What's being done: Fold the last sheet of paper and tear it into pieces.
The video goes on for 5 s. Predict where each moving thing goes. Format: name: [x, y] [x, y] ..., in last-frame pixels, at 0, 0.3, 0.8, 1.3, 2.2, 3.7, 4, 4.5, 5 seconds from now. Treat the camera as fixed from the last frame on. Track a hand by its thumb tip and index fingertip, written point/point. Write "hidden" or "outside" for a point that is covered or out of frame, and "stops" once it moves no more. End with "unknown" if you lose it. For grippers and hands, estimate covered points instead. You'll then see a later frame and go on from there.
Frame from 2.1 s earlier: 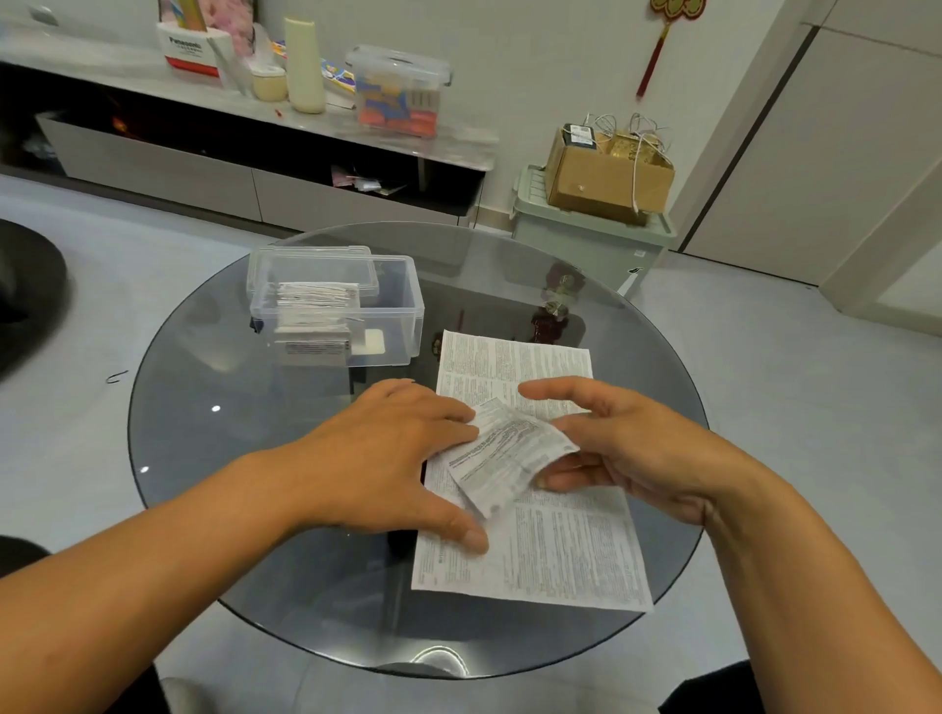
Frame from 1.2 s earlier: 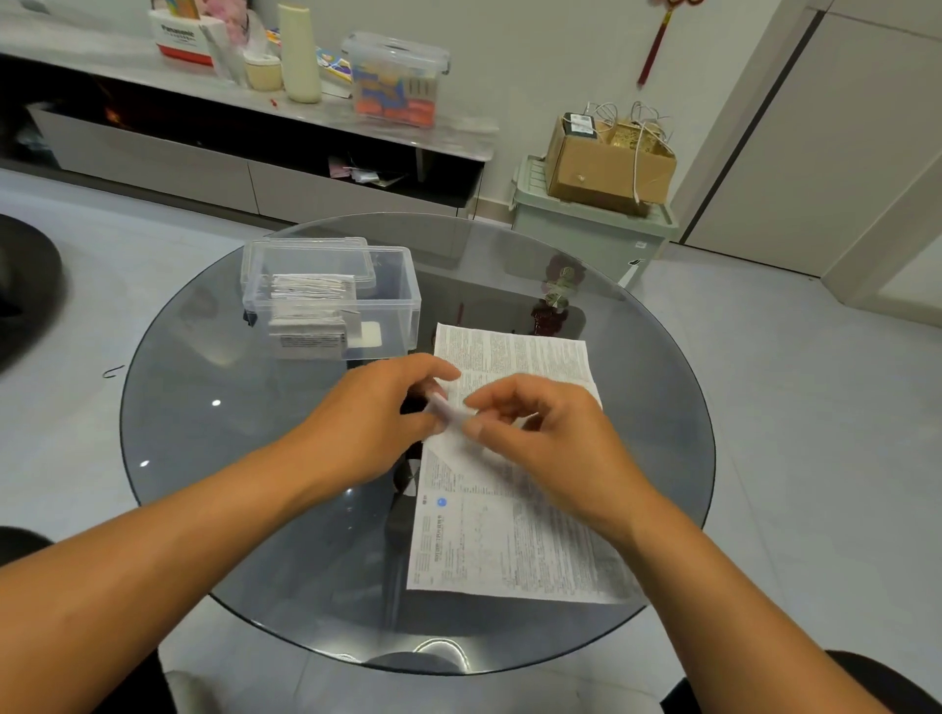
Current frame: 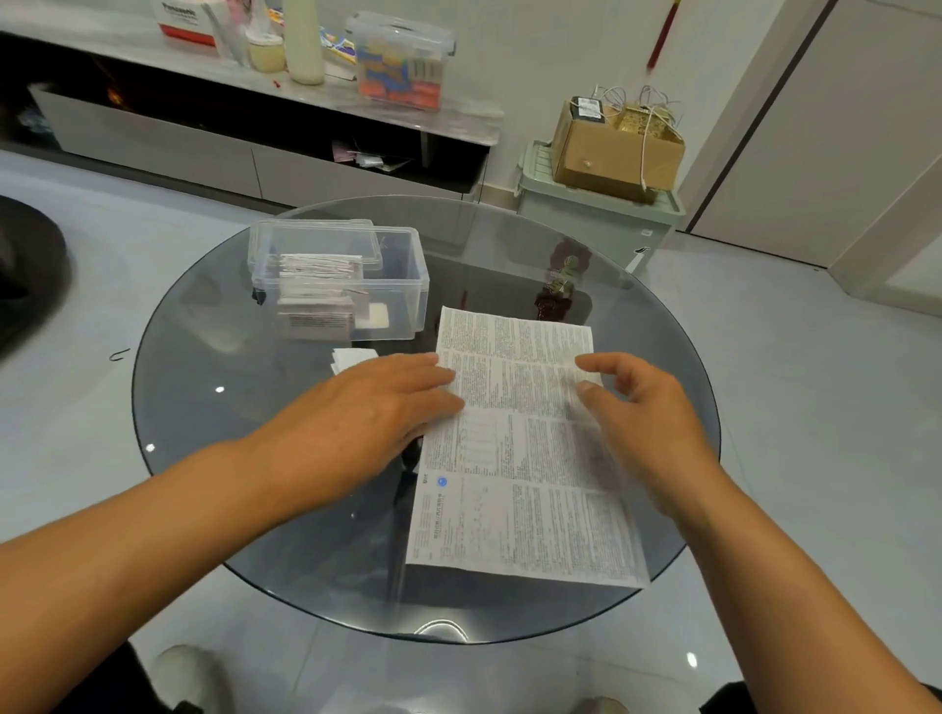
large printed paper sheet: [520, 442] [535, 438] [542, 457] [507, 443] [516, 401] [515, 414] [513, 401] [440, 413] [445, 412]
left hand: [420, 454]/[454, 417] [439, 426]/[468, 388] [461, 454]/[494, 389] [468, 417]/[479, 423] [484, 420]/[471, 340] [488, 438]/[497, 381] [493, 424]/[474, 438] [433, 432]/[453, 391] [453, 437]/[440, 434]
right hand: [582, 375]/[577, 354] [612, 373]/[609, 365] [558, 428]/[574, 337] [557, 454]/[513, 410] [517, 416]/[556, 384] [536, 400]/[572, 366] [528, 386]/[530, 390] [456, 425]/[448, 404] [460, 423]/[468, 409]

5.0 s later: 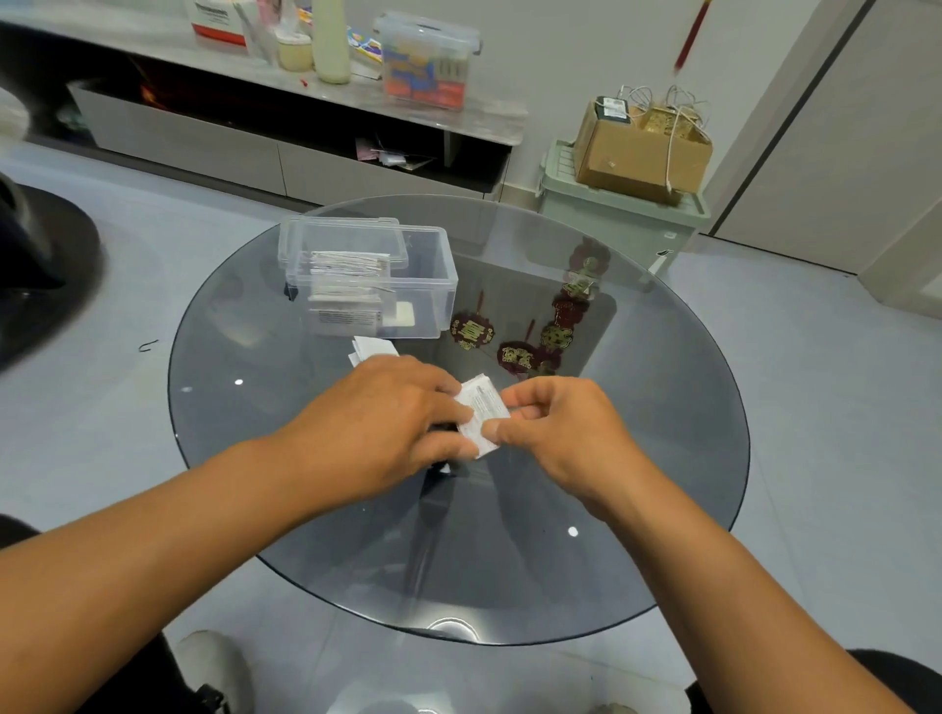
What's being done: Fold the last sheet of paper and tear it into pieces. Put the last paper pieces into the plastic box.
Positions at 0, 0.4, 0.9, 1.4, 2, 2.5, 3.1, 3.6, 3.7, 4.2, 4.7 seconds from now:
small folded paper leaflet: [372, 349] [395, 364] [437, 373] [440, 389] [449, 340] [439, 341] hidden hidden hidden hidden hidden
large printed paper sheet: [481, 412] [483, 382] [485, 373] [483, 368] [502, 359] [487, 366] [487, 355] [469, 373] [482, 360] [519, 280] [490, 289]
clear plastic box: [375, 283] [375, 283] [375, 283] [375, 283] [375, 283] [375, 283] [375, 283] [375, 283] [375, 283] [406, 314] [446, 375]
left hand: [480, 437]/[465, 434] [408, 374]/[373, 336] [426, 333]/[402, 386] [464, 393]/[462, 382] [471, 375]/[471, 310] [458, 355]/[461, 351] [473, 363]/[479, 354] [484, 386]/[472, 351] [458, 354]/[451, 278] [373, 316]/[374, 319] [438, 439]/[452, 316]
right hand: [485, 423]/[494, 409] [508, 382]/[504, 397] [505, 378]/[484, 389] [468, 404]/[467, 398] [496, 373]/[495, 365] [486, 373]/[475, 360] [497, 366]/[497, 312] [487, 379]/[489, 389] [497, 365]/[494, 371] [536, 289]/[523, 276] [506, 293]/[496, 294]

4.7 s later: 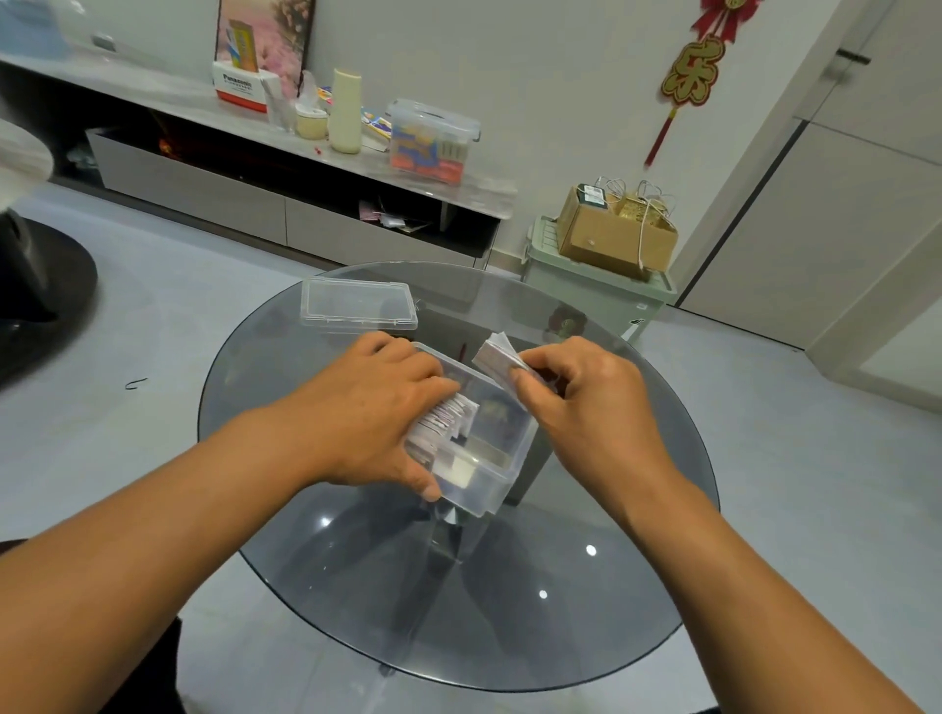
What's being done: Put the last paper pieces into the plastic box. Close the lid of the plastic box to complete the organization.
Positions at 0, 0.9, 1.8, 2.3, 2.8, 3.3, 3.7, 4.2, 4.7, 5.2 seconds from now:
large printed paper sheet: [503, 361] [451, 413] [464, 402] hidden hidden hidden hidden hidden hidden hidden
clear plastic box: [459, 433] [451, 440] [496, 419] stops
clear plastic lid: [359, 305] [359, 305] [359, 305] [359, 305] [375, 299] [425, 261] [455, 274] [489, 295] [487, 296] [529, 315]
left hand: [454, 492]/[464, 380] [433, 464]/[436, 419] [507, 440]/[458, 331] [317, 294]/[260, 268] [327, 304]/[320, 309] [380, 259]/[375, 267] [408, 287]/[419, 297] [446, 300]/[442, 312] [446, 303]/[441, 312] [472, 310]/[465, 326]
right hand: [518, 366]/[508, 365] [467, 400]/[450, 411] [479, 378]/[473, 396] [549, 330]/[533, 350] [452, 297]/[454, 303] [479, 266]/[480, 283] [524, 372]/[540, 374] [504, 432]/[519, 422] [507, 421]/[496, 410] [592, 294]/[596, 327]

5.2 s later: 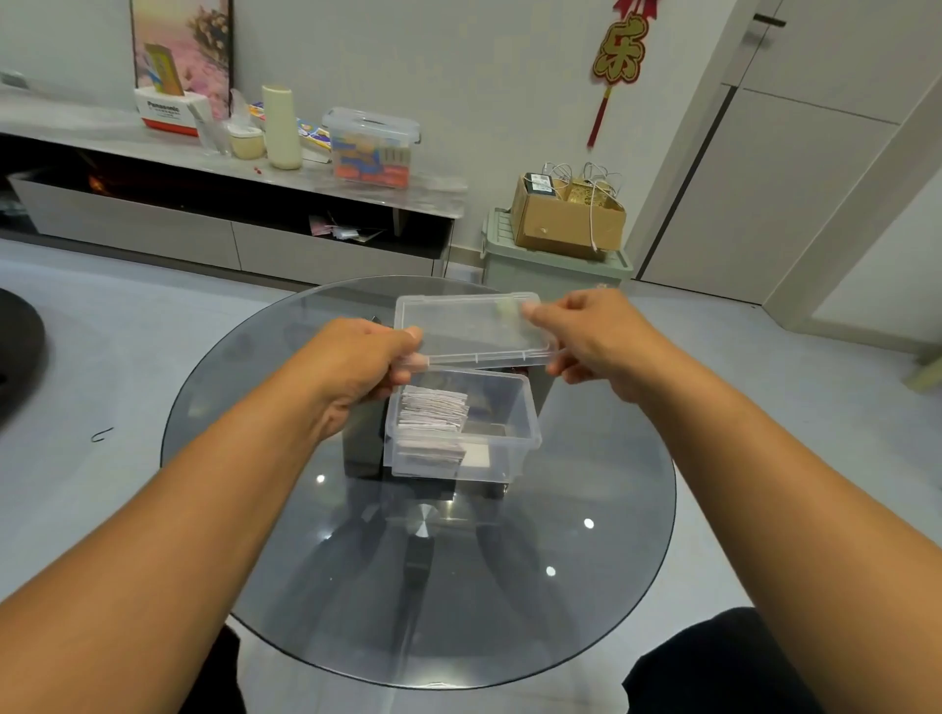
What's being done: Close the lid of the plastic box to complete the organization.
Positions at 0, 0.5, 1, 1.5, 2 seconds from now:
clear plastic box: [462, 427] [462, 427] [459, 435] [462, 423] [473, 361]
clear plastic lid: [473, 328] [464, 395] [462, 398] [466, 387] [478, 327]
left hand: [416, 332]/[413, 347] [423, 394]/[397, 401] [419, 381]/[407, 418] [401, 371]/[412, 370] [437, 309]/[437, 302]
right hand: [527, 302]/[537, 331] [522, 386]/[535, 406] [524, 396]/[527, 417] [531, 381]/[504, 420] [526, 316]/[512, 352]

